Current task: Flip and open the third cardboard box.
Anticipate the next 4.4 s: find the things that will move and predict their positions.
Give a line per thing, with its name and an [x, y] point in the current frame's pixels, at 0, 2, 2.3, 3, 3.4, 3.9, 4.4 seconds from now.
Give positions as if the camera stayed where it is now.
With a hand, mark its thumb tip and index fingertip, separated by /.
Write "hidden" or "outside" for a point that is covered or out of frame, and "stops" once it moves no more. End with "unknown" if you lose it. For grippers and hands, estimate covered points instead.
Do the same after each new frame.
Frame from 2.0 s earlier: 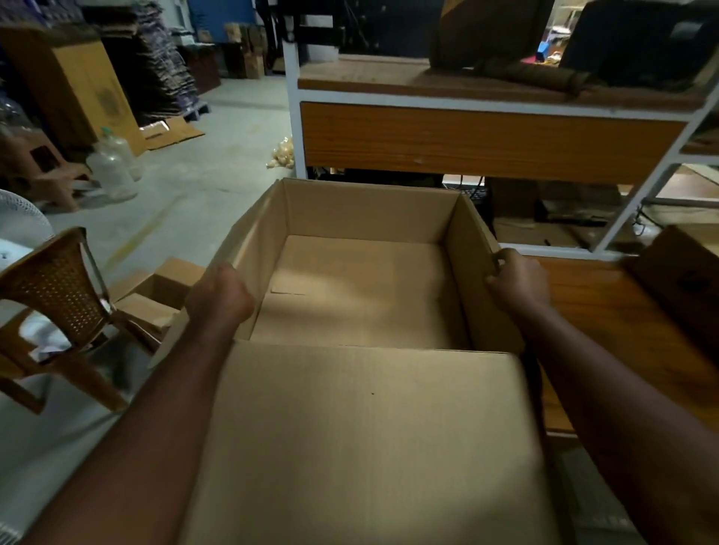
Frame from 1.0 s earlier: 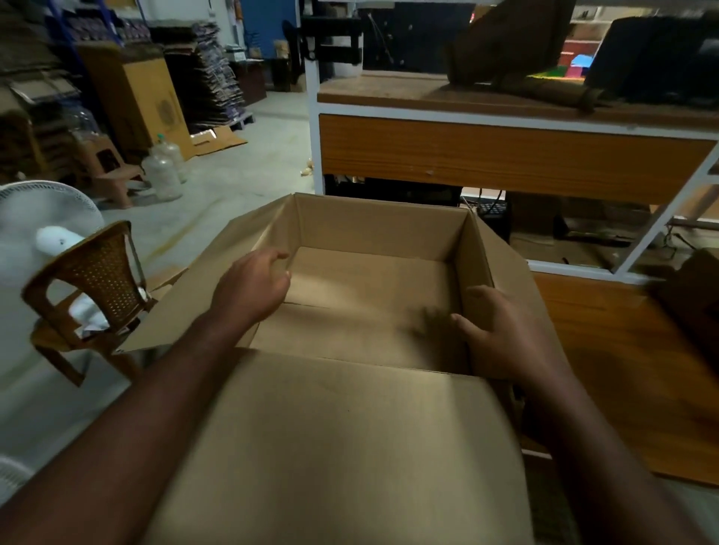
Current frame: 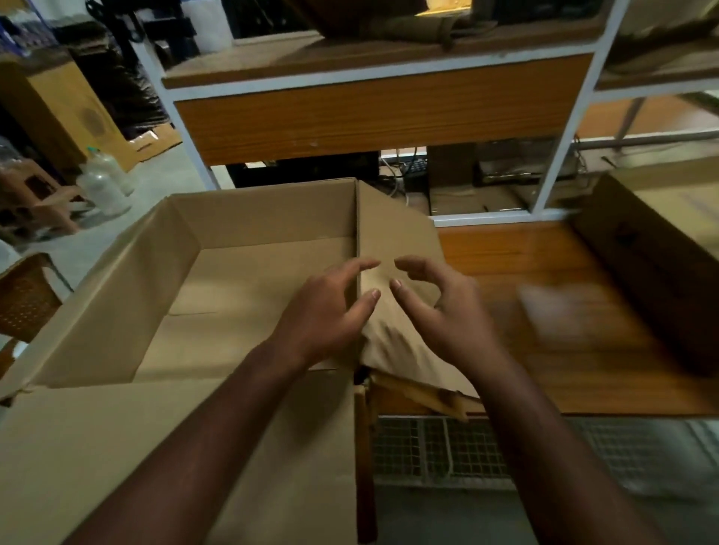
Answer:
wide cardboard box with blue logo: [663, 253] outside outside outside outside outside outside
left hand: [377, 290]/[376, 255] outside/[706, 261] outside outside/[703, 245] outside [564, 208]/[523, 188] [598, 284]/[562, 285]

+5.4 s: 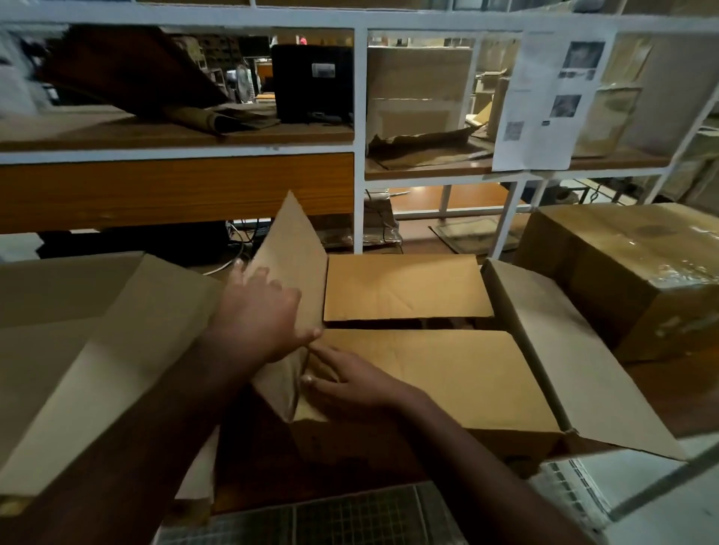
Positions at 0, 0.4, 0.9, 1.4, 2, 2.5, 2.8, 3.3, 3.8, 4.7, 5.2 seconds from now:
wide cardboard box with blue logo: [421, 354] [416, 349] [415, 356] [391, 362] [390, 377] [386, 373] [395, 376] [420, 399] [418, 361] [391, 323] [326, 284]
left hand: [327, 323]/[299, 293] [318, 343]/[310, 317] [309, 297]/[323, 324] [320, 350]/[310, 302] [323, 365]/[311, 315] [323, 364]/[308, 314] [321, 364]/[317, 330] [315, 378]/[316, 352] [300, 363]/[310, 333] [236, 370]/[229, 321] [161, 367]/[74, 309]
right hand: [304, 375]/[302, 334] [361, 338]/[367, 317] [393, 291]/[398, 282] [408, 345]/[427, 347] [398, 476]/[447, 399] [391, 451]/[415, 419] [392, 395]/[413, 412] [403, 340]/[400, 290] [428, 203]/[451, 166] [412, 137]/[446, 133] [374, 27]/[440, 42]

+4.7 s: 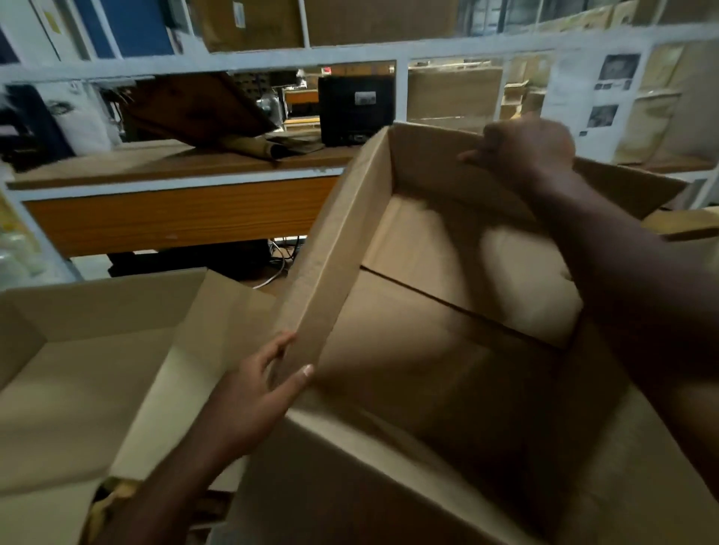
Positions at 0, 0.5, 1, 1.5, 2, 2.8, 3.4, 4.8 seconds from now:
wide cardboard box with blue logo: [449, 326] [391, 290] [325, 270] [98, 328] outside outside outside [45, 413]
left hand: [312, 368]/[301, 325] [244, 366]/[175, 314] [51, 286]/[32, 265] outside outside outside outside outside
right hand: [461, 154]/[493, 148] [435, 63]/[493, 71] [359, 32]/[399, 46] [97, 91]/[85, 68] outside [57, 270]/[91, 246] [115, 244]/[93, 221] [124, 356]/[161, 363]

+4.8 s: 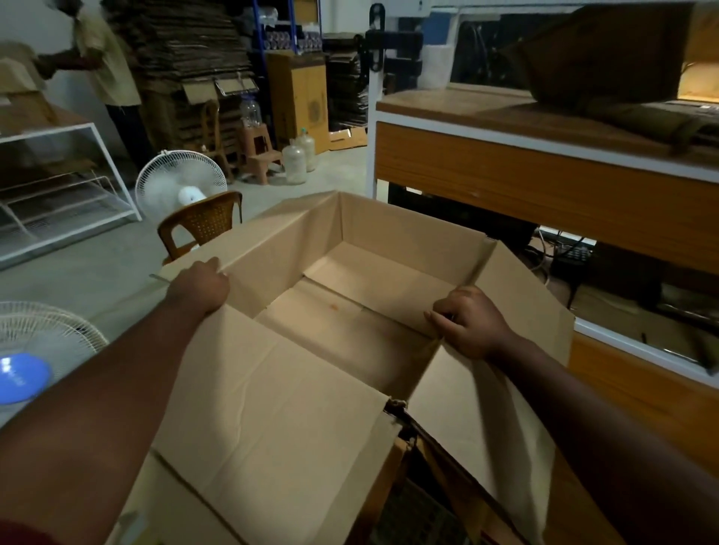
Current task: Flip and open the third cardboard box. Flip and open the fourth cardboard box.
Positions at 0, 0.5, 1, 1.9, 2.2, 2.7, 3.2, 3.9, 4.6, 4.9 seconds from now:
wide cardboard box with blue logo: [354, 315] [337, 316] [322, 317] outside stops
left hand: [224, 270]/[214, 271] [229, 281]/[213, 280] [253, 286]/[242, 270] outside outside outside unknown
right hand: [427, 305]/[446, 325] [417, 315]/[431, 338] [415, 305]/[423, 330] outside outside unknown

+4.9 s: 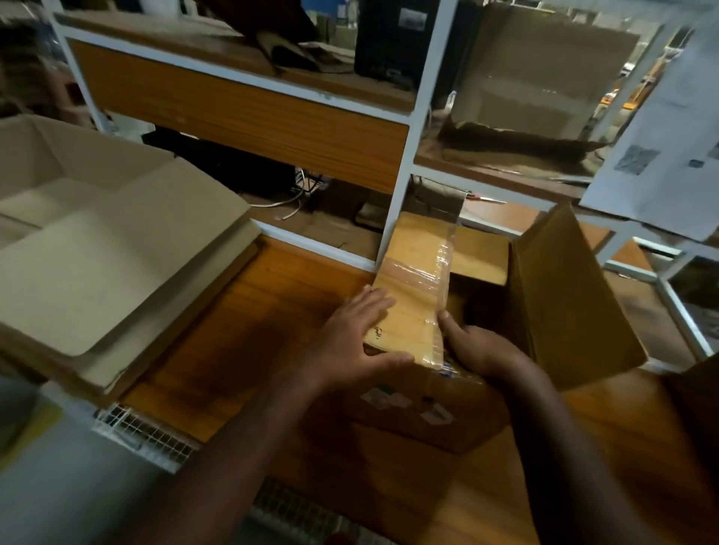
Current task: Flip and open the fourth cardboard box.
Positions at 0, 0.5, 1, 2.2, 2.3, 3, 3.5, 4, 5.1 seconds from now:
small yellow-brown taped cardboard box: [455, 326] [461, 333] [472, 342] [401, 353] [390, 358] [399, 355] [375, 343] [385, 332] outside
left hand: [414, 355]/[397, 293] [410, 251]/[401, 205] [462, 388]/[445, 315] [333, 290]/[332, 281] [327, 295]/[331, 276] [326, 285]/[329, 267] [300, 285]/[291, 281] [307, 298]/[300, 281] outside
right hand: [440, 306]/[447, 342] [490, 345]/[504, 328] [481, 399]/[473, 393] [338, 381]/[317, 355] [374, 342]/[358, 304] [491, 306]/[524, 288] [473, 331]/[498, 306] [435, 356]/[492, 316] outside/[55, 47]

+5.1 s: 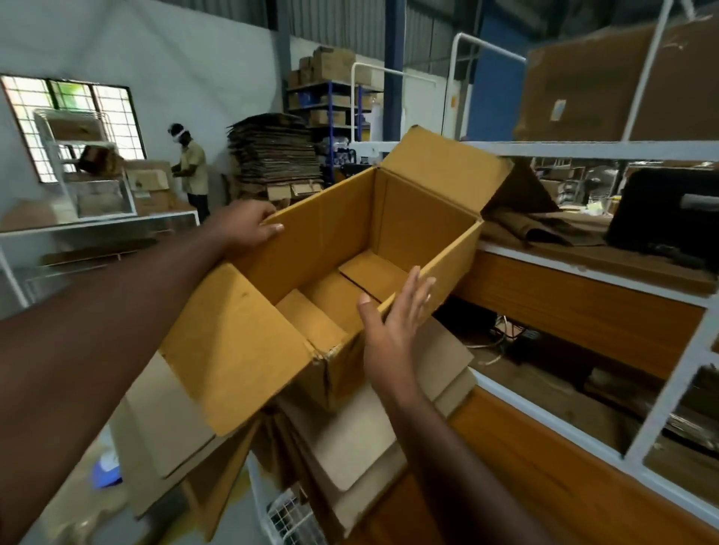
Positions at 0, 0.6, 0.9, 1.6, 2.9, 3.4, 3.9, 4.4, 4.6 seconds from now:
small yellow-brown taped cardboard box: [348, 281] [315, 272] [304, 291] [302, 333] [327, 320] [325, 321] [322, 309] stops
left hand: [284, 225]/[277, 212] [259, 226]/[254, 220] [252, 246]/[251, 239] [256, 287]/[260, 282] [265, 279]/[277, 268] [271, 293]/[275, 266] [271, 310]/[287, 303] [376, 393]/[401, 384] [497, 462]/[528, 453]
right hand: [363, 291]/[420, 260] [295, 263]/[314, 239] [256, 285]/[286, 264] [263, 319]/[261, 302] [326, 324]/[352, 319] [281, 308]/[321, 296] [306, 328]/[306, 320] [433, 436]/[431, 418] [548, 527]/[560, 502]

